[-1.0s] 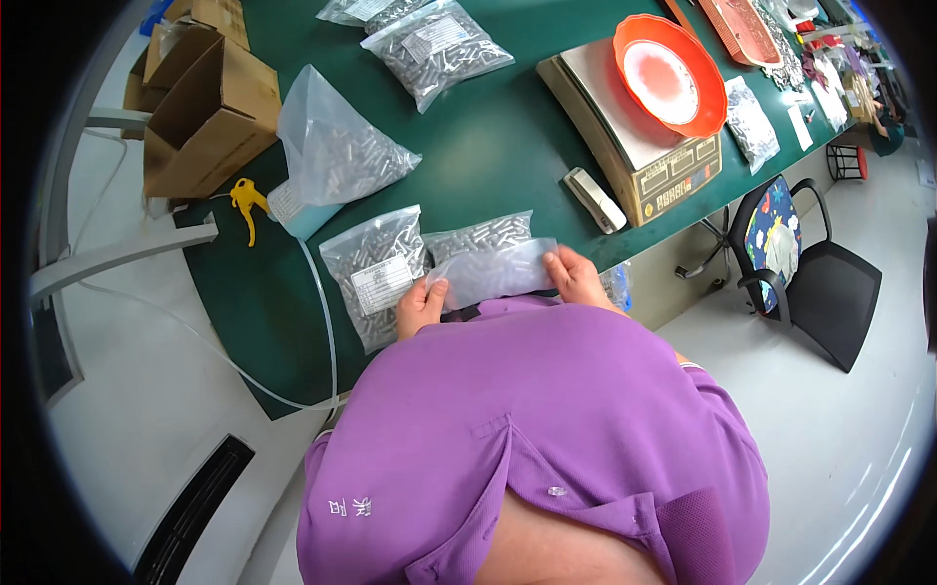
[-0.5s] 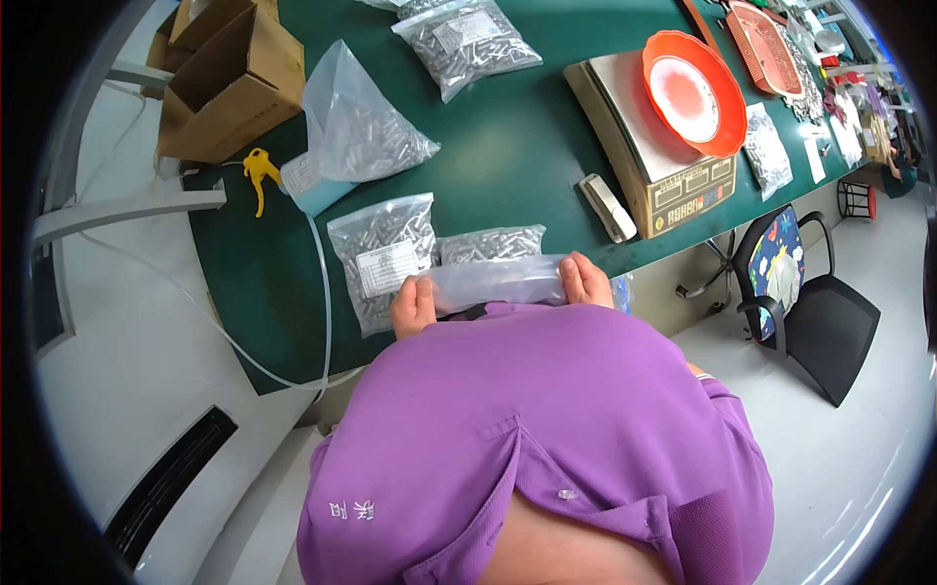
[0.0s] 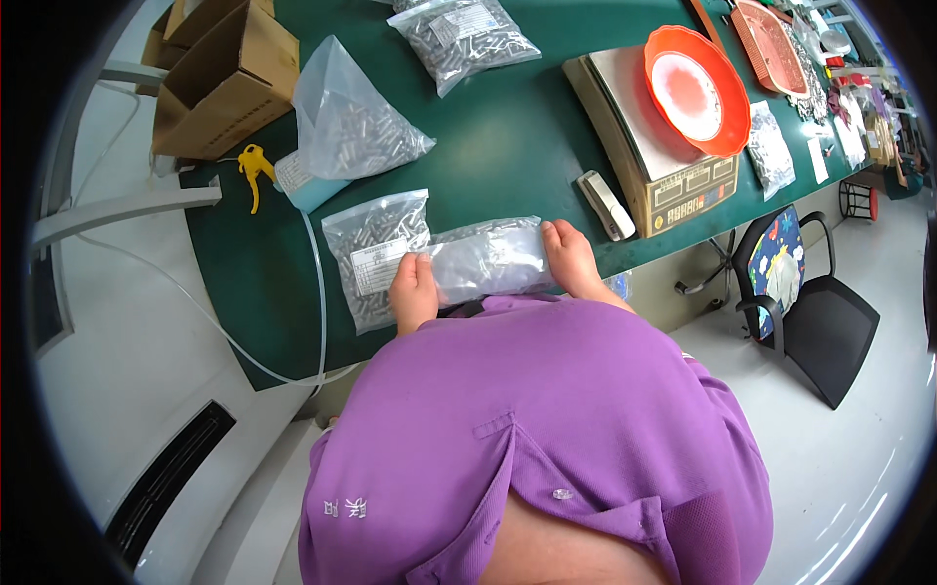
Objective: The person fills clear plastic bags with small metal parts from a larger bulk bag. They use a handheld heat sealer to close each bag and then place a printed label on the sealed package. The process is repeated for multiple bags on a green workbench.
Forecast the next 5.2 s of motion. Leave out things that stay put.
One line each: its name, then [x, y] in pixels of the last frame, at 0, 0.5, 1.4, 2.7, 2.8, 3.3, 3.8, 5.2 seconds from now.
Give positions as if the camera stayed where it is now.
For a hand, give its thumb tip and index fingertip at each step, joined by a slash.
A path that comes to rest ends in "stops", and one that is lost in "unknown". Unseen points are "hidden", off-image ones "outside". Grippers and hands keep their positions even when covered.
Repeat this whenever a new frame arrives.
left hand: [421, 254]/[428, 267] [419, 260]/[417, 260] [425, 272]/[427, 256] [422, 258]/[422, 254] [421, 257]/[423, 253] [413, 279]/[425, 267] [425, 278]/[432, 266] [438, 276]/[436, 275]
right hand: [546, 225]/[548, 238] [548, 231]/[550, 238] [545, 246]/[540, 230] [554, 256]/[544, 245] [552, 253]/[544, 242] [548, 249]/[550, 246] [552, 250]/[554, 253] [531, 255]/[529, 250]

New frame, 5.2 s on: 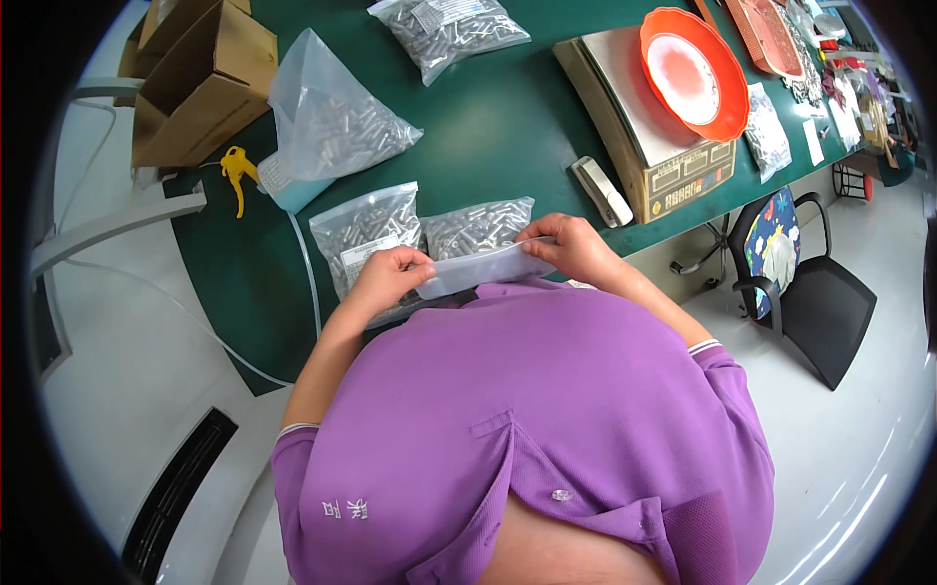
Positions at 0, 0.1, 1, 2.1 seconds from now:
left hand: [432, 272]/[429, 271] [434, 273]/[431, 272] [452, 268]/[450, 270] [453, 269]/[447, 271]
right hand: [527, 246]/[525, 241] [525, 245]/[524, 239] [544, 250]/[549, 247] [547, 255]/[544, 238]

